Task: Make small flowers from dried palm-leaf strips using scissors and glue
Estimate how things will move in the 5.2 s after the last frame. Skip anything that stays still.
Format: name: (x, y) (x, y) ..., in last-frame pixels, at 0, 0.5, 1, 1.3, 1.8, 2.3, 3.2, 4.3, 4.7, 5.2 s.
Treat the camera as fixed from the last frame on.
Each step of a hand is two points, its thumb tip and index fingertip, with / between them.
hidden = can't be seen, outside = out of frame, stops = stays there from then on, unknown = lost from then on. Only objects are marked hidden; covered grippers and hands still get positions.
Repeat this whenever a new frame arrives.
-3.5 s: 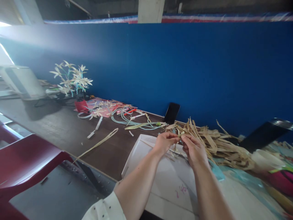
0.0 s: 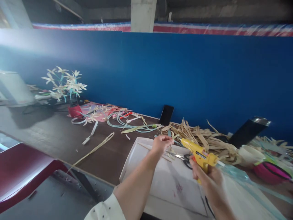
right hand: (191, 162)/(191, 161) (187, 159)/(188, 165) (187, 160)/(189, 167) (187, 160)/(189, 170) (187, 160)/(191, 172) (186, 160)/(191, 174) stops

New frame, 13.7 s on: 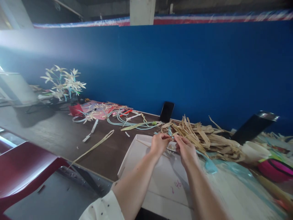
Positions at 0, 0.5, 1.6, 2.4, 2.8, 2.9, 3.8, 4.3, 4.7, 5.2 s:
small palm-leaf flower on a light blue stem: (172, 134) (172, 134) (171, 134) (167, 129) (168, 129) (167, 129) (168, 129) (170, 133) (171, 134) (171, 135)
small palm-leaf petal piece: hidden hidden hidden (169, 149) (169, 149) (169, 149) (169, 149) (176, 137) stops
left hand: (172, 138)/(171, 138) (173, 139)/(173, 139) (172, 137)/(171, 138) (165, 133)/(166, 133) (166, 133)/(166, 134) (166, 134)/(166, 134) (167, 133)/(166, 134) (170, 135)/(169, 135) (174, 137)/(172, 137) (174, 138)/(173, 138)
right hand: (176, 136)/(173, 137) (175, 136)/(174, 136) (177, 137)/(176, 134) (173, 149)/(173, 151) (175, 154)/(174, 156) (175, 154)/(174, 156) (172, 150)/(171, 152) (180, 136)/(179, 137) (181, 136)/(182, 136) (181, 136)/(182, 137)

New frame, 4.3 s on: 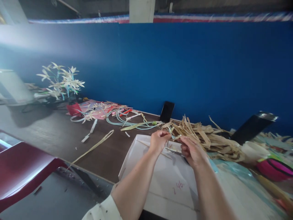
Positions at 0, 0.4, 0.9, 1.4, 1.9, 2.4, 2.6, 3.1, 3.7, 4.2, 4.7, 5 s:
left hand: (171, 135)/(170, 135) (175, 137)/(173, 137) (175, 138)/(174, 138) (175, 138)/(173, 138) (177, 138)/(174, 138) (178, 139)/(175, 138) (178, 139)/(175, 138) (178, 139)/(175, 139) (178, 139)/(174, 138) (178, 139)/(174, 139) (178, 139)/(174, 139) (176, 137)/(173, 137)

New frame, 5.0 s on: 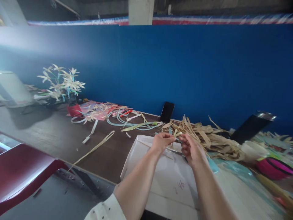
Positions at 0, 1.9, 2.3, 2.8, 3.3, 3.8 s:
yellow hot glue gun: (273, 189) (292, 167) (196, 148) (194, 150) stops
right hand: (186, 134)/(182, 135) (260, 164)/(265, 166) (189, 156)/(192, 164) (185, 156)/(189, 167) (186, 155)/(188, 167) (185, 156)/(189, 169)

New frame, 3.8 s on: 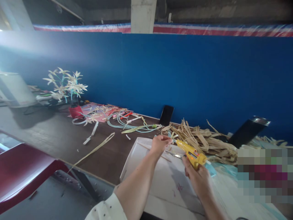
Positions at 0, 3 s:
right hand: (184, 159)/(187, 172) (216, 157)/(217, 152)

